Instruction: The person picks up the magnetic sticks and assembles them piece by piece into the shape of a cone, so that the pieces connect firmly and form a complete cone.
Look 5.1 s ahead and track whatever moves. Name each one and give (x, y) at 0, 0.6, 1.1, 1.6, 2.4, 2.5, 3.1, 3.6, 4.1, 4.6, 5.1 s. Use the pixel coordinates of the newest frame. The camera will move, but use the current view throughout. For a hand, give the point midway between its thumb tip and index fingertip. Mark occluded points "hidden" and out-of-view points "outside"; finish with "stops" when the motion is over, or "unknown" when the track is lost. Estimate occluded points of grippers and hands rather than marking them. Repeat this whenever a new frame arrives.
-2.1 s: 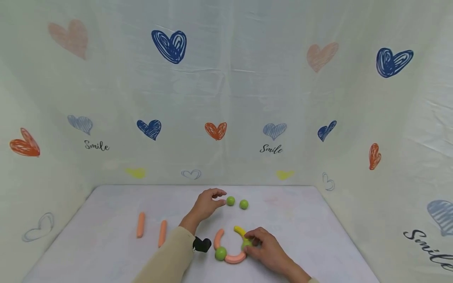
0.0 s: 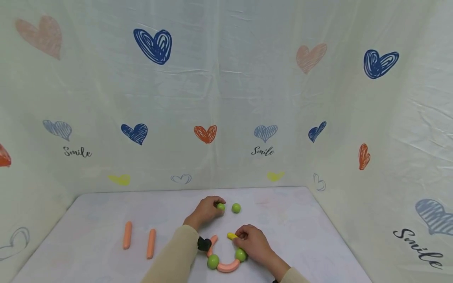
green magnetic ball: (213, 262) (213, 262) (213, 262) (213, 262) (213, 262) (213, 262) (213, 262) (214, 262) (224, 269) (227, 266) (227, 266)
green magnetic ball: (241, 255) (241, 255) (241, 255) (241, 255) (241, 255) (241, 255) (241, 255) (240, 253) (241, 244) (240, 239) (239, 239)
green magnetic ball: (221, 207) (221, 213) (222, 228) (222, 231) (222, 232) (222, 232) (223, 232) (222, 233) (216, 237) stops
lime straight magnetic stick: (162, 276) (162, 276) (162, 276) (162, 276) (162, 276) (162, 276) (162, 276) (162, 276) (162, 276) (162, 276) outside
pink curved magnetic stick: (229, 267) (229, 267) (229, 267) (229, 267) (229, 267) (229, 267) (229, 267) (229, 267) (238, 262) (240, 257) (240, 257)
pink curved magnetic stick: (212, 244) (212, 244) (212, 244) (212, 244) (212, 244) (212, 244) (212, 244) (212, 244) (213, 255) stops
left hand: (222, 210) (221, 216) (223, 232) (223, 236) (223, 237) (223, 237) (221, 234) (215, 245) (221, 257) (208, 261) (176, 263)
right hand: (232, 242) (232, 241) (233, 241) (233, 241) (232, 240) (232, 240) (232, 240) (237, 253) (239, 247) (239, 239) (239, 240)

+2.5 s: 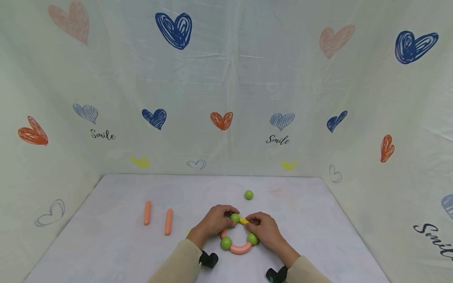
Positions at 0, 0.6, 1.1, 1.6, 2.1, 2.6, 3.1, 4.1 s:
green magnetic ball: (226, 244) (226, 244) (226, 244) (236, 251) stops
green magnetic ball: (253, 238) (253, 238) (252, 238) (253, 230) (252, 225) stops
green magnetic ball: (235, 218) (235, 217) (234, 219) (229, 222) stops
lime straight magnetic stick: (189, 233) (189, 233) (189, 233) (189, 233) (189, 233) (185, 247) (189, 248) (187, 242)
pink curved magnetic stick: (241, 249) (241, 249) (240, 250) (249, 246) (251, 243) stops
left hand: (236, 222) (234, 219) (227, 229) (233, 241) (221, 243) (191, 242) stops
right hand: (244, 226) (244, 225) (248, 238) (251, 232) (251, 225) stops

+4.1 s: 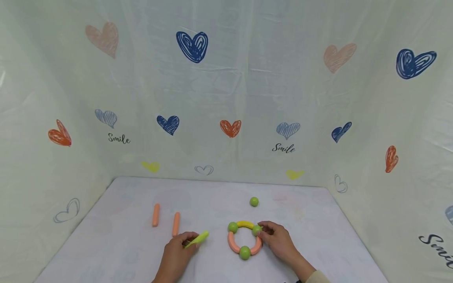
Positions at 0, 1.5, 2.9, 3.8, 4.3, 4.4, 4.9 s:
green magnetic ball: (244, 253) (244, 253) (244, 253) (225, 247) (221, 245) stops
green magnetic ball: (256, 230) (256, 232) (257, 232) (250, 242) (246, 245) stops
lime straight magnetic stick: (197, 240) (225, 213) (233, 214) (235, 210) stops
pink curved magnetic stick: (257, 247) (257, 247) (257, 247) (238, 253) (232, 253) stops
pink curved magnetic stick: (232, 243) (232, 243) (232, 243) hidden hidden hidden (221, 229)
left hand: (196, 244) (223, 215) (233, 218) (232, 219) (230, 224) (229, 227) (207, 226)
right hand: (256, 232) (254, 234) (254, 235) (250, 242) (247, 245) (248, 245) (242, 248)

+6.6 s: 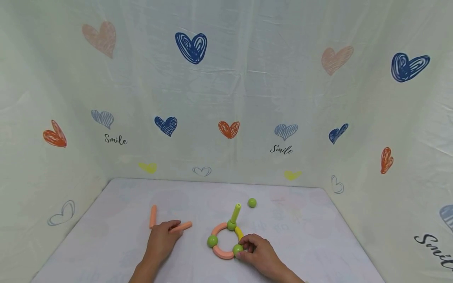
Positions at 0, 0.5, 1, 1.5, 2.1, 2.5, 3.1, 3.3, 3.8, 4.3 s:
green magnetic ball: (212, 241) (212, 241) (212, 241) (212, 241) (212, 241) (212, 241) (215, 239) (216, 236) (220, 229) (225, 224)
green magnetic ball: (238, 250) (238, 250) (237, 250) (238, 250) (238, 250) (238, 250) (233, 258) (228, 258) (225, 255) (220, 248)
green magnetic ball: (231, 226) (231, 226) (231, 226) (231, 226) (231, 226) (231, 226) (236, 232) (238, 233) (242, 235) (244, 239)
lime straight magnetic stick: (236, 213) (236, 213) (236, 213) (236, 213) (236, 213) (236, 213) (242, 220) (244, 223) (249, 226) (249, 231)
pink straight magnetic stick: (181, 227) (180, 225) (183, 218) (191, 220) (213, 228) (214, 231) (214, 230) (214, 225) (221, 218) (226, 213)
yellow curved magnetic stick: (239, 233) (239, 233) (239, 233) (239, 233) (239, 233) (239, 233) (241, 243) (240, 247) (240, 251) (234, 251)
pink curved magnetic stick: (222, 254) (222, 254) (222, 254) (222, 254) (222, 254) (222, 254) (218, 256) (214, 252) (215, 243) (217, 234)
pink curved magnetic stick: (219, 228) (219, 228) (219, 228) (219, 228) (219, 228) (219, 228) (224, 229) (226, 229) (233, 226) (237, 226)
left hand: (176, 230) (175, 227) (180, 221) (188, 222) (212, 230) (213, 234) (212, 238) (212, 234) (216, 227) (218, 222)

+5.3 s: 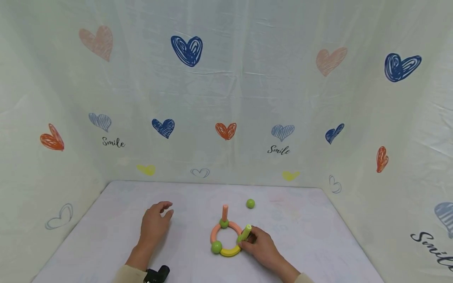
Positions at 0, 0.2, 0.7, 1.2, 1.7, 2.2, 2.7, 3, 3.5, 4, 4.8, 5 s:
pink straight magnetic stick: hidden hidden (152, 215) (160, 219) (159, 220) (159, 213) (161, 212) (166, 211) (195, 219) (215, 232) stops
left hand: (168, 211) (155, 211) (148, 216) (151, 218) (155, 221) (156, 214) (157, 214) (162, 213) (193, 220) (214, 232) (216, 245) (216, 246)

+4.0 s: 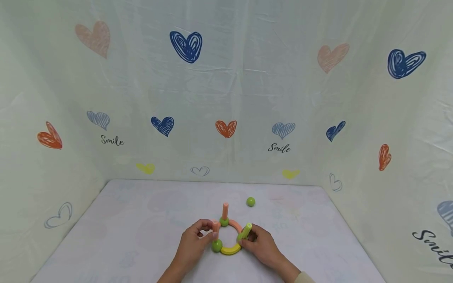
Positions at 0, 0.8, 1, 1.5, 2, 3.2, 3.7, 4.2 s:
left hand: (214, 231) (216, 244) stops
right hand: (238, 242) (238, 243) (238, 243) (236, 242) (236, 244) (254, 208) (250, 202) (249, 205)

